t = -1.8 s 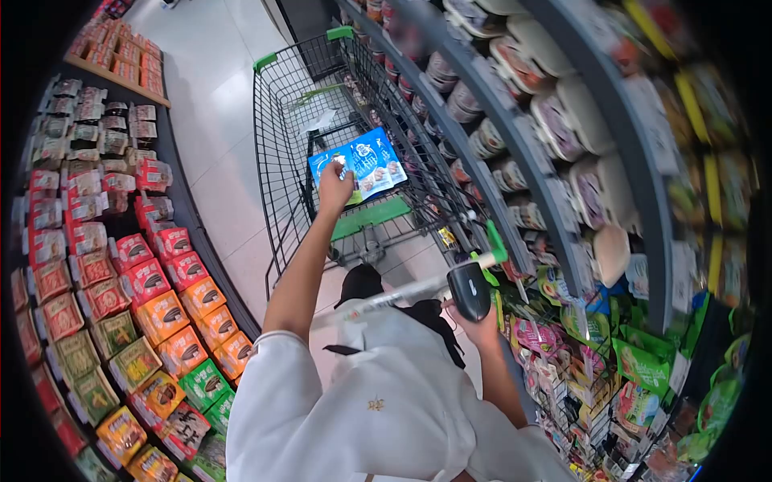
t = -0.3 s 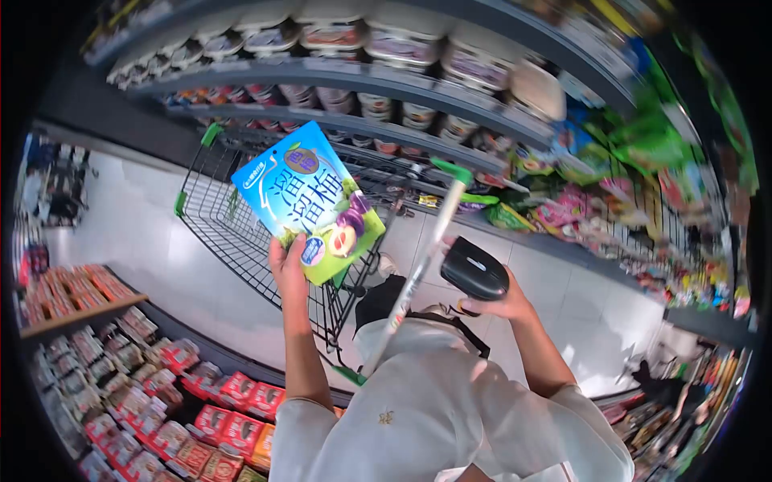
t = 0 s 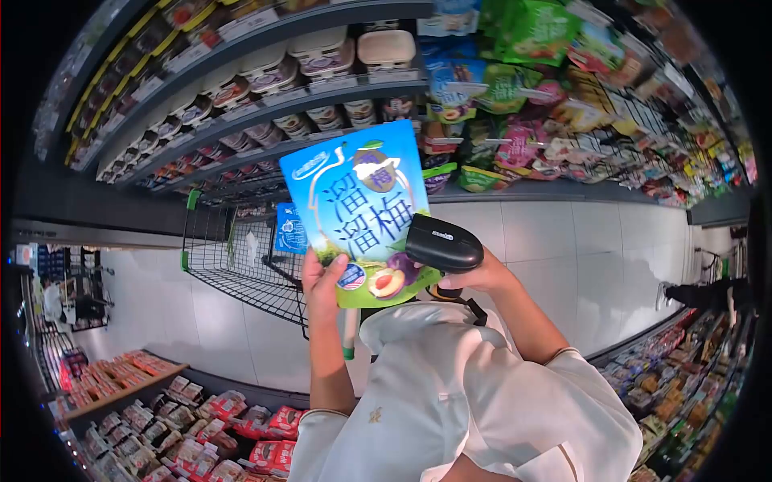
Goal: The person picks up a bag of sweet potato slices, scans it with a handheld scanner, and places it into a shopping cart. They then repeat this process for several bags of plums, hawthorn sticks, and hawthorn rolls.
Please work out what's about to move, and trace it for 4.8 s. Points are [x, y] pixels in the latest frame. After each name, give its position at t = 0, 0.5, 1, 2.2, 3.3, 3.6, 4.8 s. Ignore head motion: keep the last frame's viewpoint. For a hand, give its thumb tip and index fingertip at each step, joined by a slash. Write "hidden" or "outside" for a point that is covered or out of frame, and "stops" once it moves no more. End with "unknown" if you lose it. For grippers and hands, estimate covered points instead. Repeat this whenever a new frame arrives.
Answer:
black handheld barcode scanner: [444, 245] [475, 356] [523, 298] [521, 177] [491, 135] [492, 131] [458, 148]
blue and green plum bag: [359, 214] [441, 260] [421, 246] [495, 145] [470, 107] [470, 103] [458, 94]
left hand: [343, 258]/[333, 230] [430, 248]/[439, 248] [451, 222]/[458, 227] [467, 127]/[471, 134] [459, 93]/[445, 94] [453, 89]/[443, 92] [432, 138]/[429, 139]
right hand: [444, 289]/[418, 233] [478, 373]/[475, 340] [523, 332]/[514, 317] [515, 196]/[510, 179] [495, 149]/[490, 128] [496, 145]/[490, 125] [464, 166]/[461, 157]

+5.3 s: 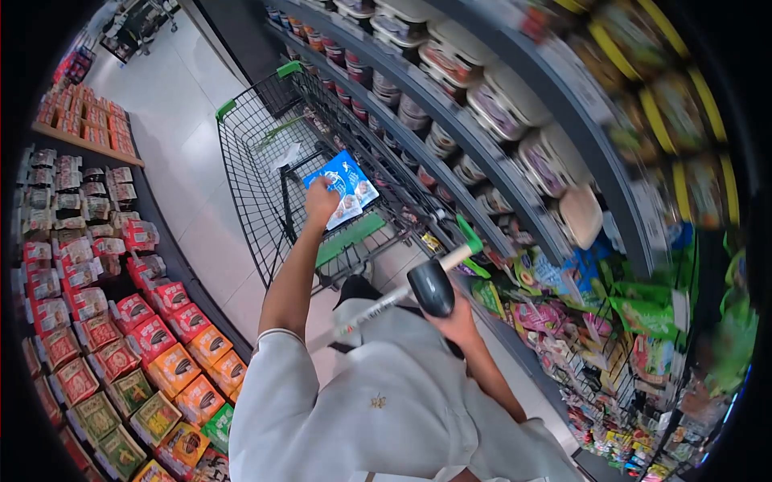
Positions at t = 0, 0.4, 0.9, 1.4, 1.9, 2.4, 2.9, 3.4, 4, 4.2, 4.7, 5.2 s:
black handheld barcode scanner: [431, 288] [424, 289] [423, 285] [441, 296] [479, 427] [432, 470] [460, 461] [495, 454] [534, 407] [559, 390] [606, 355] [621, 351]
blue and white plum bag: [335, 190] [335, 190] [331, 187] [330, 168] [475, 383] [473, 417] [467, 396] [515, 360] [570, 372] [596, 357] [635, 317] [645, 309]
left hand: [334, 188]/[328, 181] [335, 214]/[328, 217] [331, 204]/[330, 204] [324, 188]/[324, 181] [431, 390]/[443, 371] [472, 383]/[473, 385] [490, 402]/[486, 405] [523, 349]/[526, 359] [583, 349]/[576, 348] [629, 346]/[627, 327] [665, 306]/[656, 283] [666, 288]/[660, 273]
right hand: [424, 312]/[432, 276] [411, 297]/[416, 275] [407, 291]/[411, 277] [419, 315]/[428, 295] [456, 446]/[470, 413] [417, 480]/[443, 467] [438, 477]/[447, 463] [473, 467]/[497, 443] [514, 416]/[528, 401] [540, 399]/[555, 384] [590, 370]/[608, 348] [607, 365]/[627, 346]

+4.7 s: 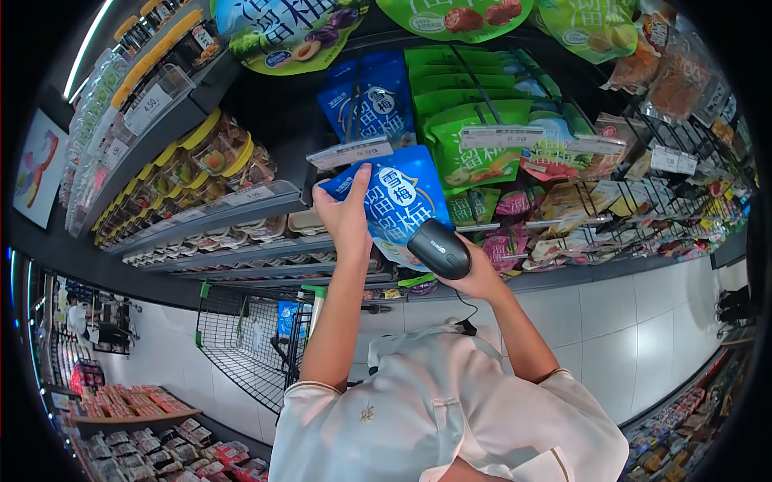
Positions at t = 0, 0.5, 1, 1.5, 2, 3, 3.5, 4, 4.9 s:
black handheld barcode scanner: [439, 249] [442, 229] [444, 232] [447, 225] [445, 210] [419, 254] [312, 345] [305, 346] [305, 347]
blue and white plum bag: [391, 202] [389, 185] [387, 187] [387, 184] [391, 179] [379, 130] stops
blue and white plum bag: [289, 318] [289, 318] [289, 318] [289, 318] [289, 318] [289, 318] [289, 318] [289, 318] [257, 329]
left hand: [365, 167]/[343, 173] [351, 159]/[338, 163] [348, 158]/[334, 161] [346, 155]/[339, 155] [344, 148]/[336, 142] [364, 181]/[340, 181] [247, 317]/[252, 318] [310, 337]/[314, 341] [254, 340]/[256, 338]
right hand: [438, 279]/[435, 242] [448, 256]/[438, 219] [451, 258]/[442, 219] [456, 255]/[443, 218] [451, 243]/[439, 205] [416, 282]/[409, 261] [316, 367]/[313, 351] [306, 361]/[302, 344] [302, 368]/[303, 353]

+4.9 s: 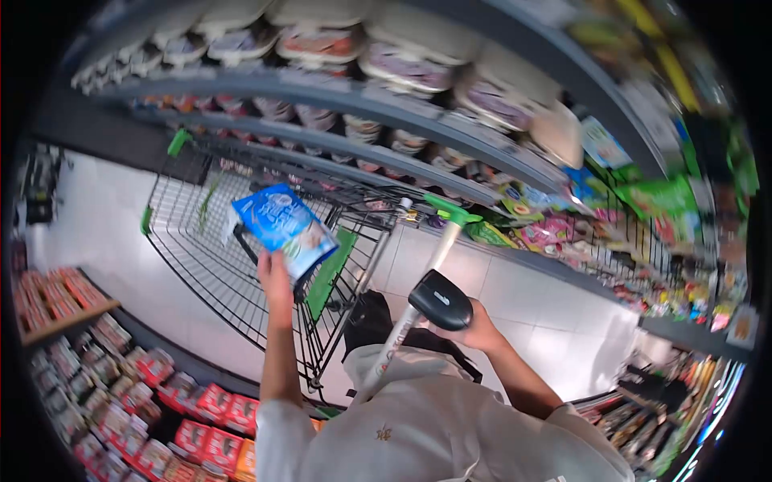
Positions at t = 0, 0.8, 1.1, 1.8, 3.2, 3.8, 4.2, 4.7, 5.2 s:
black handheld barcode scanner: [440, 301] [560, 397] [561, 446] [589, 405] [634, 262] [648, 248] [652, 247] [651, 230] [645, 213]
blue and white plum bag: [285, 231] [569, 364] [586, 375] [581, 351] [642, 207] [653, 196] [656, 195] [650, 176] [630, 150]
left hand: [277, 251]/[280, 247] [547, 387]/[550, 370] [572, 358]/[579, 360] [602, 349]/[605, 351] [679, 195]/[655, 162] [678, 176]/[665, 156] [680, 174]/[665, 153] [664, 145]/[654, 127] [637, 146]/[611, 128]
right hand: [431, 334]/[430, 309] [547, 421]/[549, 393] [552, 456]/[570, 436] [576, 426]/[577, 414] [623, 283]/[633, 253] [638, 266]/[651, 238] [643, 266]/[655, 236] [645, 253]/[649, 221] [636, 233]/[635, 218]

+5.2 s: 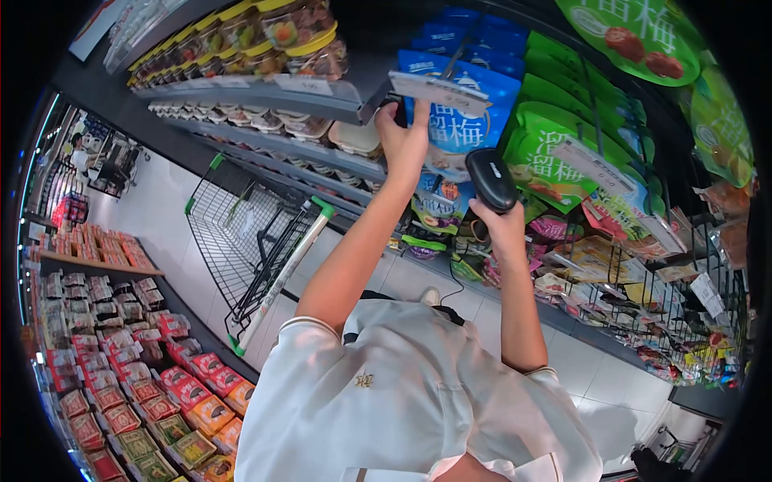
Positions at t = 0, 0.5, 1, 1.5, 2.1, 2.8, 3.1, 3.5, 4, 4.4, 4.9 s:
black handheld barcode scanner: [491, 181] [424, 287] [441, 367] [465, 430] [481, 455] [521, 449] [565, 444] [569, 452] [597, 454] [599, 451] [618, 440]
wire shopping cart with green trim: [251, 241] [247, 239] [251, 238] [267, 259] [305, 306] [370, 328] [400, 336] [446, 359] [502, 389] [549, 397] [587, 393]
left hand: [421, 106]/[396, 105] [292, 279]/[274, 271] [296, 294]/[284, 296] [329, 322]/[314, 325] [390, 370]/[379, 374] [454, 391]/[448, 396] [487, 394]/[482, 401] [524, 401]/[520, 407] [554, 422]/[552, 428] [584, 425]/[583, 431] [610, 421]/[608, 424]
right hand: [471, 205]/[478, 190] [411, 308]/[417, 299] [434, 382]/[443, 375] [454, 431]/[454, 432] [472, 456]/[470, 455] [515, 452]/[514, 453] [555, 447]/[555, 448] [561, 456]/[560, 457] [591, 456]/[588, 457] [596, 453]/[591, 455] [615, 444]/[613, 443]

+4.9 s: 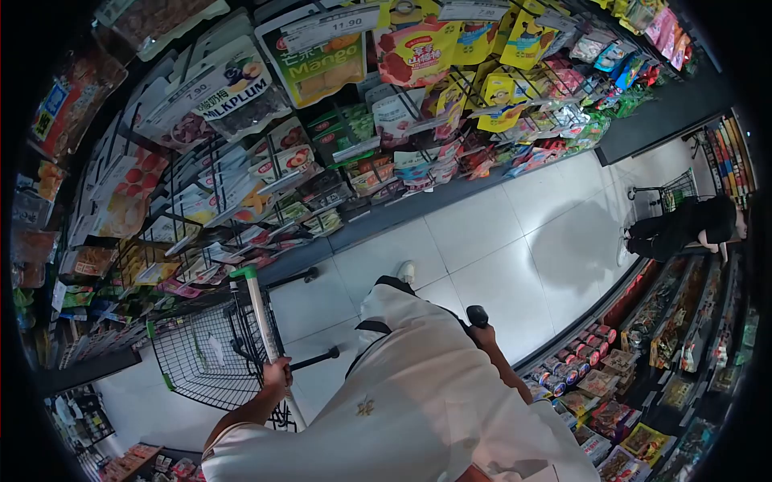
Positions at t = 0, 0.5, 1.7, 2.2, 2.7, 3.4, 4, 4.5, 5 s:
black handheld barcode scanner: [478, 317] [506, 285] [541, 235] [535, 199] [529, 184] [541, 180] [551, 184] [551, 137] [554, 113]
wire shopping cart with green trim: [217, 353] [252, 336] [380, 319] [382, 299] [402, 284] [420, 260] stops
yellow and red hawthorn stick bag: [416, 46] [416, 46] [416, 46] [416, 46] [416, 46] [419, 41] [428, 38] [458, 59] [475, 74]
left hand: [288, 359]/[284, 366] [343, 346]/[339, 352] [476, 304]/[475, 322] [488, 287]/[488, 308] [501, 265]/[492, 289] [429, 48]/[387, 62] [433, 56]/[416, 52] [451, 66]/[438, 62] [479, 96]/[464, 91]
right hand: [470, 327]/[472, 326] [502, 298]/[504, 298] [539, 247]/[541, 248] [537, 212]/[537, 210] [534, 196]/[533, 194] [543, 192]/[542, 191] [551, 195]/[551, 195] [563, 156]/[551, 140] [570, 141]/[538, 96]

